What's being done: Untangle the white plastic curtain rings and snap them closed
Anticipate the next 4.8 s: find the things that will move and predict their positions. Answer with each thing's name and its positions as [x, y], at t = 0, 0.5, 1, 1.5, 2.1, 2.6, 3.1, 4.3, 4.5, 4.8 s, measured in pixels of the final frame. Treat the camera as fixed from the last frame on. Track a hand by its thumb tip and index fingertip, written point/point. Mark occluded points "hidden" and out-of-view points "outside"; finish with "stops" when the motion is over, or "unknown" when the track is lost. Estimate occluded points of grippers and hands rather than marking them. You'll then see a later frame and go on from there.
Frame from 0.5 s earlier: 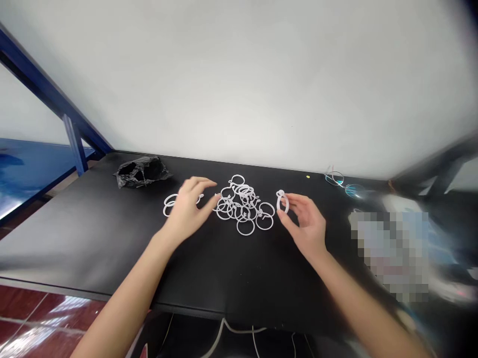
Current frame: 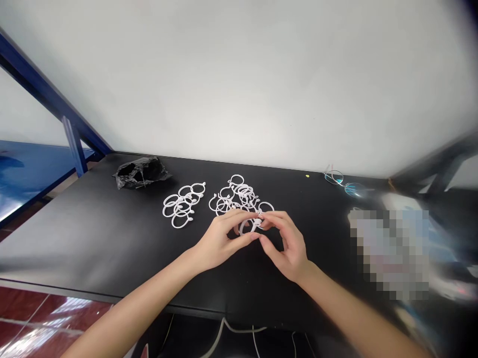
white plastic curtain ring: [250, 227] [246, 229] [215, 202] hidden hidden hidden hidden hidden hidden hidden
white plastic curtain ring: [264, 221] [264, 221] [264, 221] [262, 220] [254, 225] [248, 229] [210, 200] hidden hidden hidden
white plastic curtain ring: [265, 209] [265, 209] [265, 209] [265, 209] [265, 209] [265, 209] [264, 210] [251, 241] [246, 249] [246, 251]
left hand: [257, 236]/[262, 218] [258, 240]/[258, 230] [224, 202]/[222, 195] [200, 193]/[200, 189] [257, 232]/[266, 219] [255, 235]/[261, 224] [222, 199]/[216, 192] [259, 253]/[261, 232] [259, 256]/[256, 246] [260, 256]/[255, 250]
right hand: [262, 237]/[261, 219] [261, 234]/[257, 235] [263, 226]/[262, 222] [263, 225]/[263, 230] [262, 236]/[260, 235] [260, 228]/[259, 231] [269, 218]/[267, 215] [264, 246]/[256, 240] [260, 250]/[257, 248] [260, 257]/[262, 256]

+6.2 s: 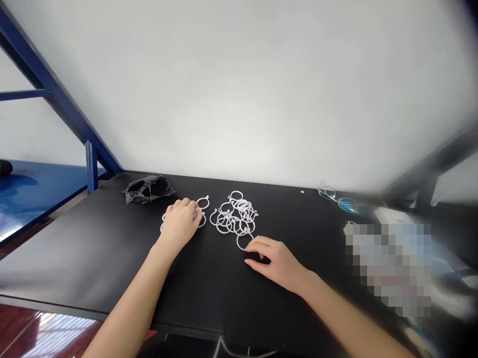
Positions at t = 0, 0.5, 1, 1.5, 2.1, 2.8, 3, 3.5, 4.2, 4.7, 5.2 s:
white plastic curtain ring: [245, 241] [252, 240] [243, 247] [240, 257] hidden hidden hidden hidden hidden hidden hidden
white plastic curtain ring: hidden hidden hidden hidden hidden hidden hidden [248, 232] [249, 240] [249, 251] [248, 288]
left hand: [199, 210]/[198, 211] [234, 222]/[238, 220] [247, 228]/[246, 233] [251, 274]/[249, 253] [245, 248]/[237, 258] [206, 203]/[204, 207] [224, 222]/[231, 216] [239, 237]/[244, 232] [250, 228]/[252, 245] [255, 239]/[255, 254] [266, 329]/[254, 281]
right hand: [250, 259]/[246, 253] [254, 254]/[247, 255] [256, 244]/[253, 238] [248, 270]/[246, 269] [247, 260]/[244, 260] [260, 242]/[256, 242] [261, 241]/[256, 242] [258, 236]/[253, 236] [258, 248]/[255, 236] [258, 248]/[263, 256] [255, 282]/[253, 288]

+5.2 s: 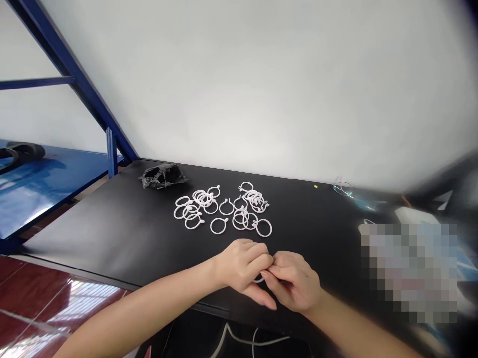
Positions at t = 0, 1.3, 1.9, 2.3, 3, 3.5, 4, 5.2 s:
white plastic curtain ring: [218, 226] hidden [232, 216] [233, 218] [251, 221] [245, 240] hidden hidden
white plastic curtain ring: [264, 228] [264, 228] [269, 226] [276, 226] [277, 232] [277, 232] hidden hidden
left hand: [277, 315]/[265, 270] [236, 223]/[226, 215] [229, 222]/[234, 223] [231, 221]/[236, 222] [247, 210]/[249, 209] [241, 240]/[248, 235] [242, 209]/[232, 220] [244, 234]/[249, 235]
right hand: [267, 270]/[266, 275] [275, 237]/[271, 239] [269, 233]/[269, 235] [275, 228]/[276, 236] [262, 232]/[260, 210] [238, 243]/[236, 242] [254, 221]/[255, 220] [249, 240]/[244, 238]

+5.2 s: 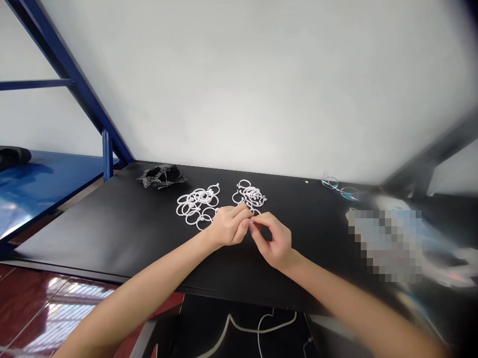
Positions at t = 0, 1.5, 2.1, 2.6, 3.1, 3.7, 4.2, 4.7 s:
white plastic curtain ring: hidden [254, 206] [250, 212] [248, 219] hidden hidden hidden hidden
white plastic curtain ring: hidden hidden hidden hidden hidden hidden [256, 207] [254, 219]
left hand: [248, 220]/[252, 223] [257, 211]/[261, 197] [252, 214]/[259, 208] [246, 217]/[249, 223] [236, 203]/[229, 203] [245, 208]/[244, 208] [248, 213]/[251, 216] [254, 210]/[253, 210]
right hand: [253, 226]/[249, 223] [255, 214]/[254, 204] [258, 219]/[254, 216] [252, 228]/[247, 230] [251, 217]/[245, 213] [254, 209]/[254, 212] [262, 203]/[266, 203] [262, 201]/[263, 208]

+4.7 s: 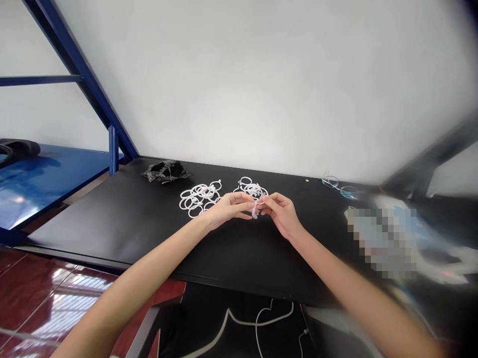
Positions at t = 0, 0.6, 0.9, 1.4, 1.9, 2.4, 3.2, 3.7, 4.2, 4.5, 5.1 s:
white plastic curtain ring: [255, 210] [236, 220] [236, 220] [236, 220] [243, 212] [253, 210] [256, 211] [257, 212] [252, 203] [254, 204] [249, 214]
left hand: [255, 205]/[254, 205] [249, 198]/[252, 195] [248, 195]/[252, 193] [240, 188]/[243, 185] [237, 183]/[237, 189] [244, 194]/[240, 199] [247, 205]/[240, 213] [235, 209]/[233, 210] [254, 206]/[256, 197] [257, 205]/[259, 209] [247, 212]/[242, 223]
right hand: [263, 197]/[264, 203] [266, 191]/[264, 198] [270, 192]/[277, 213] [254, 219]/[254, 228] [246, 221]/[245, 226] [251, 215]/[249, 205] [250, 213]/[249, 213] [253, 215]/[255, 214] [250, 212]/[248, 215] [254, 207]/[254, 207] [251, 215]/[250, 218]

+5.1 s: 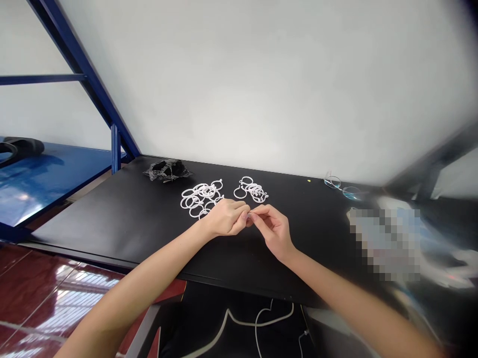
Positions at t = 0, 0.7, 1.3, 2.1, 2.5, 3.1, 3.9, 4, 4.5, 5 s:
white plastic curtain ring: hidden hidden hidden [260, 197] [258, 212] hidden hidden hidden hidden hidden
white plastic curtain ring: hidden hidden hidden [267, 195] [267, 194] [266, 192] [253, 206] [253, 207] hidden hidden
tangled bunch of white curtain rings: [252, 190] [251, 187] [265, 203] [279, 210] stops
left hand: [247, 212]/[242, 222] [232, 200]/[229, 203] [247, 204]/[247, 203] [257, 190]/[254, 198] [259, 211]/[252, 216] [248, 199]/[239, 203] [253, 202]/[248, 214] [253, 203]/[246, 215] [244, 190]/[240, 198] [249, 196]/[248, 201]
right hand: [252, 215]/[250, 217] [252, 191]/[253, 182] [263, 204]/[261, 193] [269, 206]/[267, 203] [258, 217]/[254, 220] [262, 192]/[262, 189] [253, 210]/[254, 211] [253, 211]/[253, 212] [281, 186]/[281, 186] [270, 198]/[271, 197]

